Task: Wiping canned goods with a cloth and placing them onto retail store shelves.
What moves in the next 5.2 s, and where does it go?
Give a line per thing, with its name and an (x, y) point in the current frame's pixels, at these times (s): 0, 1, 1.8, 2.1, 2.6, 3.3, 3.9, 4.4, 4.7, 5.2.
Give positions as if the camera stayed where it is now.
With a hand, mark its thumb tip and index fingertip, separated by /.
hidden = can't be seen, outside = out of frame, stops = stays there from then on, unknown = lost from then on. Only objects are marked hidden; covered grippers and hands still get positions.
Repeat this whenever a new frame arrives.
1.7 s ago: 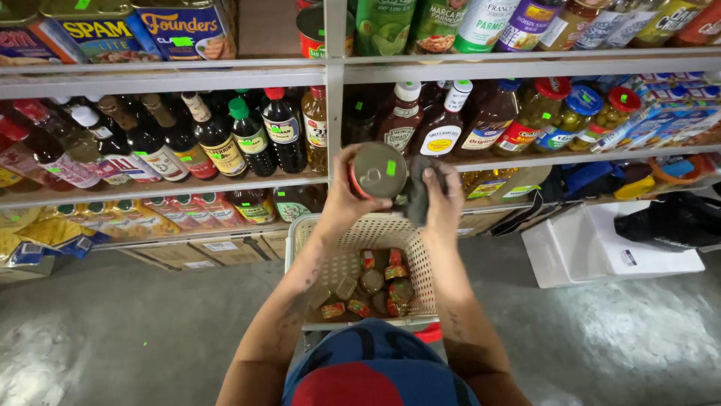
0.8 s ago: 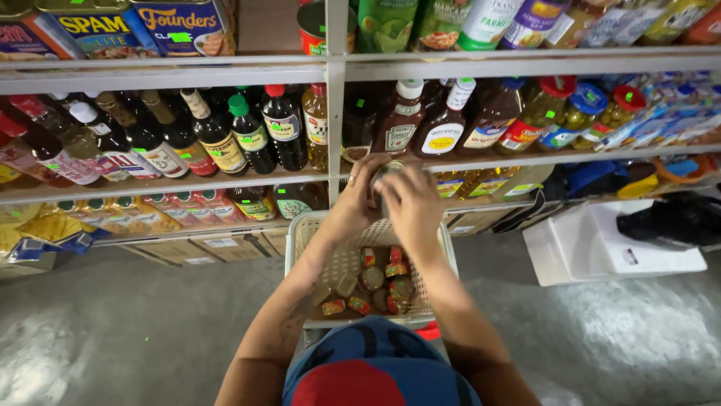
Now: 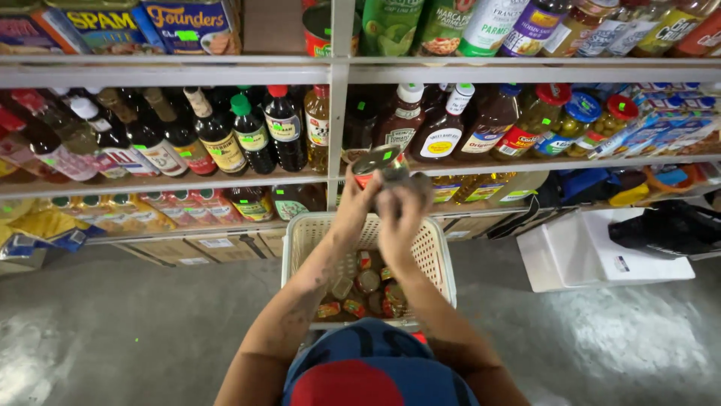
red-labeled pull-tab can: (377, 168) (375, 180) (373, 197) (374, 194) (374, 188) (361, 188) (317, 165) (328, 170) (341, 155) (365, 180)
dark gray cloth: (406, 189) (404, 185) (406, 189) (404, 188) (379, 225) (374, 185) (324, 196) (352, 157) (344, 159) (395, 179)
left hand: (385, 177)/(372, 160) (391, 206)/(364, 152) (338, 164)/(372, 165) (333, 167)/(367, 167) (349, 158)/(354, 156) (374, 217)/(361, 160) (331, 189)/(298, 143) (309, 159)/(346, 161) (332, 167)/(366, 173) (388, 214)/(358, 155)
right hand: (383, 180)/(391, 179) (407, 148)/(407, 145) (422, 171)/(397, 160) (428, 170)/(412, 155) (396, 180)/(392, 174) (361, 174)/(369, 167) (326, 201)/(318, 193) (363, 144)/(348, 136) (327, 176)/(319, 147) (384, 152)/(384, 149)

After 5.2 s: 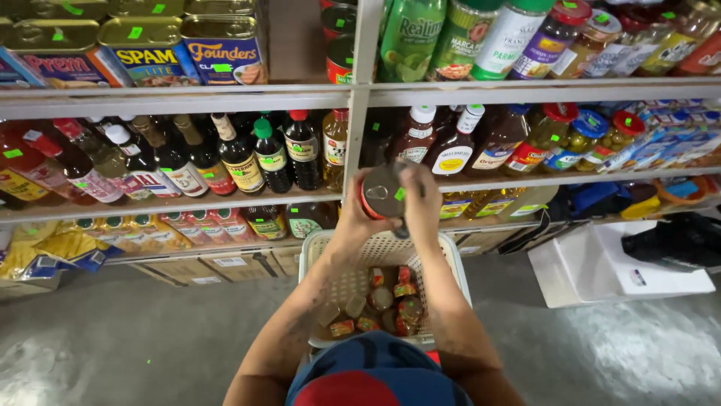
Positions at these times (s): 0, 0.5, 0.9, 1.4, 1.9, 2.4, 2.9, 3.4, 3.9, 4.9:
red-labeled pull-tab can: (381, 194) (386, 192) (375, 186) (382, 201) (370, 195) (365, 189) (365, 196) (365, 194) (360, 184) (361, 178)
dark gray cloth: (410, 194) (410, 175) (392, 217) (421, 203) (382, 217) (379, 217) (381, 198) (380, 193) (392, 215) (386, 210)
left hand: (403, 227)/(374, 171) (392, 196)/(386, 193) (398, 219)/(367, 168) (393, 235)/(372, 181) (385, 225)/(365, 172) (376, 214)/(357, 168) (386, 222)/(365, 170) (380, 221)/(364, 167) (373, 208)/(348, 161) (380, 208)/(342, 158)
right hand: (401, 168)/(400, 166) (423, 158)/(413, 147) (410, 187)/(405, 172) (419, 167)/(424, 164) (363, 215)/(370, 204) (372, 213)/(374, 210) (379, 187)/(383, 180) (375, 184)/(378, 182) (383, 195)/(387, 192) (375, 178)/(400, 165)

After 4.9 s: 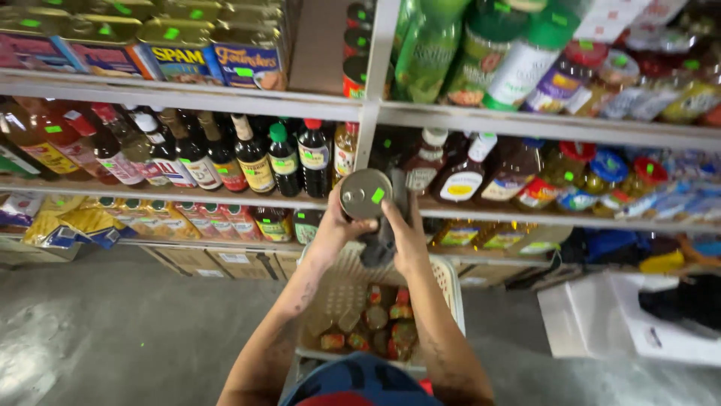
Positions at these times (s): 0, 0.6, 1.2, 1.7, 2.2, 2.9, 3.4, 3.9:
red-labeled pull-tab can: (366, 196) (332, 143) (336, 210) outside outside (392, 11) (388, 18) (374, 10)
dark gray cloth: (385, 231) (362, 161) (363, 259) (332, 300) hidden hidden hidden hidden
left hand: (380, 228)/(350, 175) (356, 172)/(311, 119) (346, 226)/(332, 200) outside outside (374, 18)/(378, 12) (372, 19)/(377, 17) outside/(375, 10)
right hand: (378, 198)/(407, 188) (367, 127)/(399, 127) (358, 215)/(371, 185) (312, 24)/outside outside (412, 25)/(404, 8) (397, 29)/(388, 19) (374, 25)/outside

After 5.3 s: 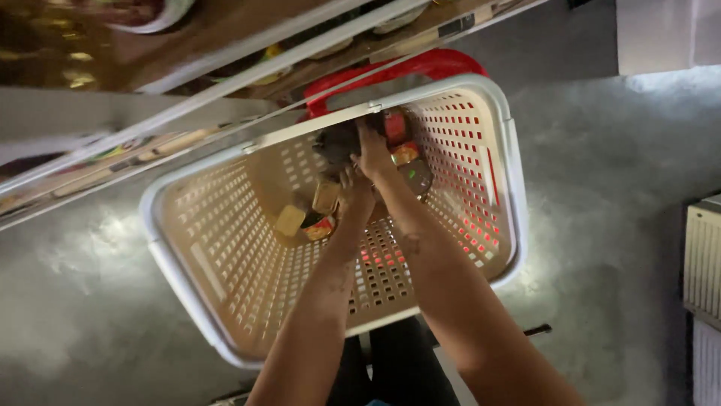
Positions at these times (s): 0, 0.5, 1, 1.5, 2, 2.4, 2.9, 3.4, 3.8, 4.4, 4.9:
dark gray cloth: (341, 143) (354, 147) (579, 247) hidden hidden hidden hidden hidden hidden outside hidden
red-labeled pull-tab can: hidden (356, 190) (372, 198) (364, 214) (341, 257) (424, 324) (370, 275) (390, 325) (411, 377) (300, 344) (323, 270)
left hand: (375, 190)/(358, 168) (371, 205)/(352, 163) (317, 165)/(369, 162) (297, 193)/(349, 134) (215, 280)/(369, 138) (290, 343)/(424, 226) (387, 366)/(363, 168) (443, 259)/(407, 186) outside/(328, 229) outside/(156, 209) (175, 381)/(208, 137)
right hand: (353, 156)/(361, 119) (360, 144)/(367, 126) (579, 255)/(585, 240) (272, 402)/(343, 394) outside/(512, 387) (542, 276)/(667, 276) outside/(489, 363) outside unknown

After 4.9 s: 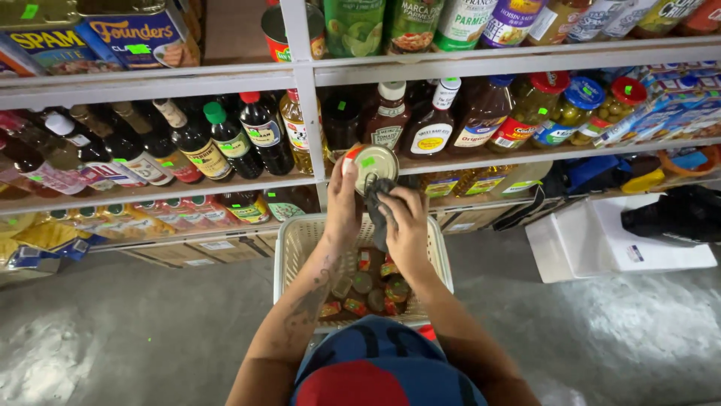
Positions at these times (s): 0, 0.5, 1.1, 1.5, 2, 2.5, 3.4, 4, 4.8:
dark gray cloth: (380, 210) (376, 216) (383, 204) (379, 207) (395, 203) (401, 196) (411, 198) (400, 206) (393, 196)
red-labeled pull-tab can: (371, 169) (382, 179) (364, 175) (380, 176) (386, 172) (390, 175) (383, 176) (377, 186) (374, 177)
left hand: (352, 161)/(355, 147) (367, 176)/(372, 155) (341, 164)/(357, 142) (360, 162)/(374, 152) (376, 165)/(383, 147) (370, 166)/(392, 161) (386, 195)/(362, 158) (358, 185)/(372, 159) (379, 181)/(367, 160)
right hand: (383, 205)/(378, 197) (375, 205)/(371, 195) (391, 205)/(383, 193) (379, 200)/(365, 190) (393, 179)/(418, 153) (414, 179)/(403, 169) (423, 147)/(402, 142) (412, 160)/(393, 148) (398, 184)/(405, 157)

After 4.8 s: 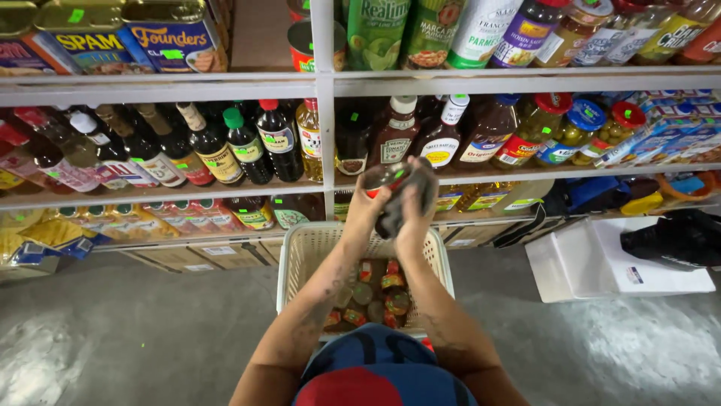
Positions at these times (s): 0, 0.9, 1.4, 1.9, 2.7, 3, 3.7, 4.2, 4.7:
dark gray cloth: (406, 201) (388, 186) (372, 185) (378, 188) (372, 205) (407, 178) (363, 208) (378, 174) (368, 229)
red-labeled pull-tab can: (385, 183) (364, 181) (358, 174) (354, 183) (352, 170) (377, 195) (341, 180) (365, 177) (355, 170)
left hand: (392, 187)/(379, 167) (387, 211)/(357, 145) (335, 163)/(361, 172) (338, 168)/(359, 169) (356, 178)/(343, 156) (388, 221)/(366, 165) (358, 200)/(332, 156) (351, 180)/(368, 176) (370, 183)/(342, 149)
right hand: (411, 189)/(418, 165) (378, 167)/(391, 158) (357, 182)/(382, 157) (374, 175)/(404, 162) (347, 206)/(357, 207) (400, 190)/(392, 176) (355, 213)/(350, 207) (363, 203)/(380, 168) (401, 200)/(376, 195)

